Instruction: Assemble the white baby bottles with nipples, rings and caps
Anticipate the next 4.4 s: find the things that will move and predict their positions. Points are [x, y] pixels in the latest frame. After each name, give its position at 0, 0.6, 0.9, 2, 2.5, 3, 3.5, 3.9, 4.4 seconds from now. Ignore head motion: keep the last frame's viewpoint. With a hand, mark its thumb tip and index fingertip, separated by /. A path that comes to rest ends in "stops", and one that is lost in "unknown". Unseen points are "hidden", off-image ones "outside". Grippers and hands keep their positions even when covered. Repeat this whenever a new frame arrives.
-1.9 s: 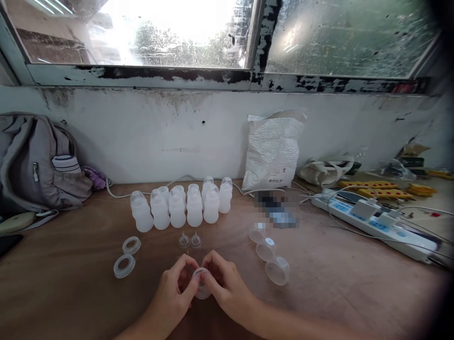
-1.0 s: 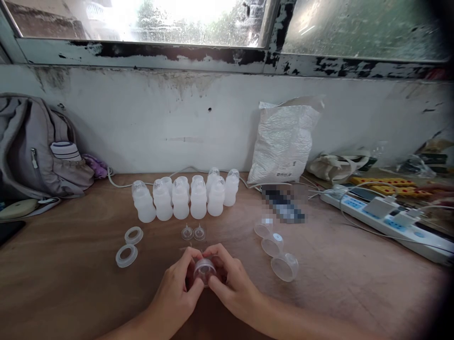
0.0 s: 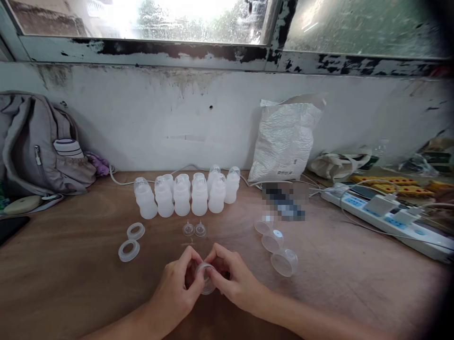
translucent screw ring: [206, 278] [206, 271] [204, 275] hidden hidden [209, 271] [201, 269] [191, 264] [182, 254]
clear silicone nipple: [206, 281] [206, 280] [205, 283] hidden hidden [213, 260] [203, 253] [190, 248] [185, 241]
left hand: [204, 268]/[202, 275] [202, 273]/[202, 268] [198, 279]/[201, 277] unknown
right hand: [206, 269]/[208, 272] [214, 277]/[211, 273] [214, 283]/[211, 280] unknown

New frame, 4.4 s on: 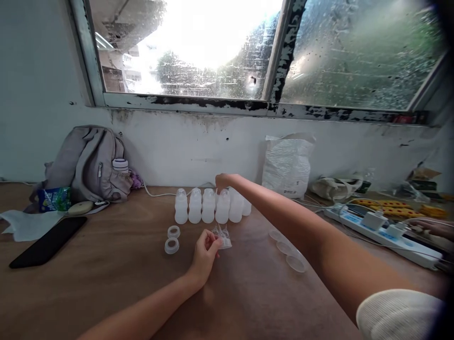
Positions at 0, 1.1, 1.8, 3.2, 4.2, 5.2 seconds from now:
translucent screw ring: [223, 243] [240, 239] [244, 236] [251, 240] stops
clear silicone nipple: [225, 233] [237, 229] [241, 228] [255, 236] stops
white baby bottle: hidden [230, 261] [228, 266] [216, 274] [217, 274] [224, 277]
left hand: [222, 237]/[215, 245] [235, 242]/[235, 230] [250, 266]/[236, 235] [230, 242]/[245, 262] [231, 242]/[244, 262] [241, 245]/[247, 260]

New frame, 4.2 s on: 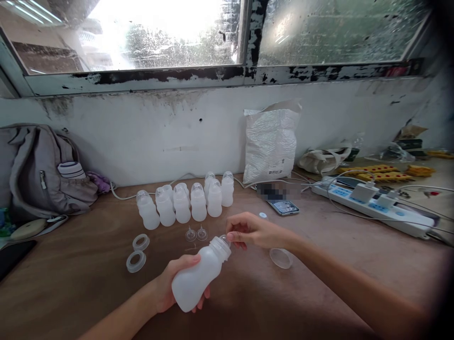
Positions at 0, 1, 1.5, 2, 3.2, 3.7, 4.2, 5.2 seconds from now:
translucent screw ring: [220, 249] [221, 249] [212, 248] [192, 237] [191, 232] [199, 229] [213, 243] [217, 270]
clear silicone nipple: [226, 242] [225, 241] [215, 235] [193, 226] [192, 223] [203, 219] [220, 237] [228, 268]
white baby bottle: [196, 279] [203, 283] [208, 287] [193, 272] [189, 259] [190, 253] [191, 259] [189, 276]
clear dome cap: [260, 222] [260, 222] [260, 222] [260, 222] [260, 222] [233, 201] [222, 235] [231, 269]
left hand: [198, 252]/[216, 273] [207, 258]/[218, 270] [225, 295]/[223, 282] [204, 273]/[205, 269] [200, 267]/[195, 240] [194, 256]/[192, 236] [193, 258]/[193, 244] [190, 271]/[186, 268]
right hand: [228, 239]/[233, 244] [225, 233]/[232, 243] [197, 245]/[195, 246] [176, 241]/[178, 243] [207, 219]/[205, 213] [237, 202]/[236, 198] [224, 224]/[220, 226] [228, 280]/[218, 255]

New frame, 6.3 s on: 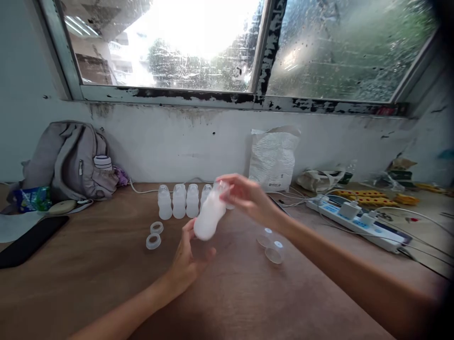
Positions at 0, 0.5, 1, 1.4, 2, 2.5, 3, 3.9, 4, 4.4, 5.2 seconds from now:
translucent screw ring: [219, 195] [206, 168] hidden hidden hidden hidden [209, 184] stops
white baby bottle: [209, 217] [203, 179] hidden hidden hidden hidden [209, 188] stops
clear dome cap: [222, 187] [208, 163] hidden hidden hidden hidden [208, 180] stops
translucent screw ring: [153, 242] [156, 240] [158, 239] [160, 238] [184, 241] [215, 235] [214, 241] [219, 240] [219, 241] [220, 248] [221, 241]
clear silicone nipple: [208, 226] [208, 226] [208, 226] [208, 226] [208, 229] [219, 233] [214, 240] [219, 241] [219, 242] [220, 249] [221, 245]
left hand: [210, 245]/[199, 221] [163, 223]/[161, 216] [165, 230]/[156, 227] [165, 234]/[160, 232] [190, 242]/[188, 236] [221, 239]/[219, 233] [215, 234]/[214, 234] [219, 235]/[218, 238] [219, 235]/[218, 240] [220, 241]/[219, 246] [220, 243]/[222, 240]
right hand: [224, 188]/[218, 177] [202, 166]/[206, 160] [199, 186]/[207, 180] [202, 169]/[202, 167] [209, 236]/[210, 231] [224, 245]/[218, 222] [226, 241]/[218, 231] [223, 237]/[217, 234] [222, 238]/[217, 236] [224, 244]/[222, 243] [226, 245]/[221, 238]

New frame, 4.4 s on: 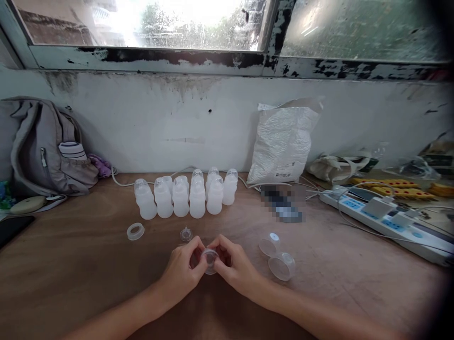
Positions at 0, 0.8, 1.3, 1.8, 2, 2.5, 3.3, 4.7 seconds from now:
translucent screw ring: [209, 262] [210, 252] [209, 252] [209, 247] [208, 248] [208, 251] [209, 253] [209, 249]
clear silicone nipple: [209, 263] [210, 258] [210, 258] [209, 251] [208, 251] [209, 256] [209, 258] [208, 250]
left hand: [208, 254]/[207, 260] [208, 257]/[210, 253] [205, 260]/[208, 251] [205, 252]/[204, 244] [205, 251]/[206, 244] [202, 256]/[208, 249] [202, 258]/[206, 253] [206, 251]/[210, 239]
right hand: [213, 258]/[211, 256] [216, 260]/[210, 250] [215, 263]/[210, 249] [212, 253]/[212, 246] [209, 251]/[211, 245] [208, 257]/[210, 254] [212, 262]/[210, 253] [209, 241]/[206, 246]

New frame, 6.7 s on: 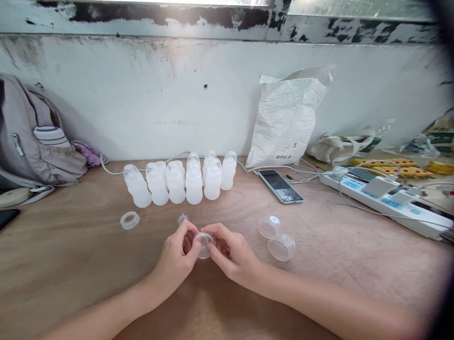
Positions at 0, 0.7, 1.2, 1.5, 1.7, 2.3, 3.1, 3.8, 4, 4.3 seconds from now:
translucent screw ring: [203, 245] [202, 235] [217, 226] [216, 225] [217, 227] [220, 226] [228, 221] [236, 214] [241, 216] [230, 215]
clear silicone nipple: [203, 246] [209, 229] [220, 224] [218, 223] [219, 225] [222, 223] [228, 213] [242, 206] [245, 206] [237, 208]
white baby bottle: hidden hidden hidden hidden hidden [173, 162] [210, 247] [215, 243] [221, 243] [211, 238]
left hand: [201, 237]/[198, 242] [204, 234]/[204, 227] [200, 233]/[202, 223] [196, 226]/[199, 222] [179, 155]/[182, 155] [176, 158]/[175, 157] [207, 219]/[207, 224] [230, 260]/[220, 229] [236, 251]/[227, 232] [222, 236]/[216, 221]
right hand: [208, 245]/[202, 236] [214, 221]/[213, 228] [218, 218]/[217, 214] [218, 220]/[218, 215] [218, 220]/[218, 215] [221, 222]/[219, 216] [229, 217]/[228, 214] [247, 207]/[239, 203] [248, 207]/[240, 206] [244, 210]/[234, 206]

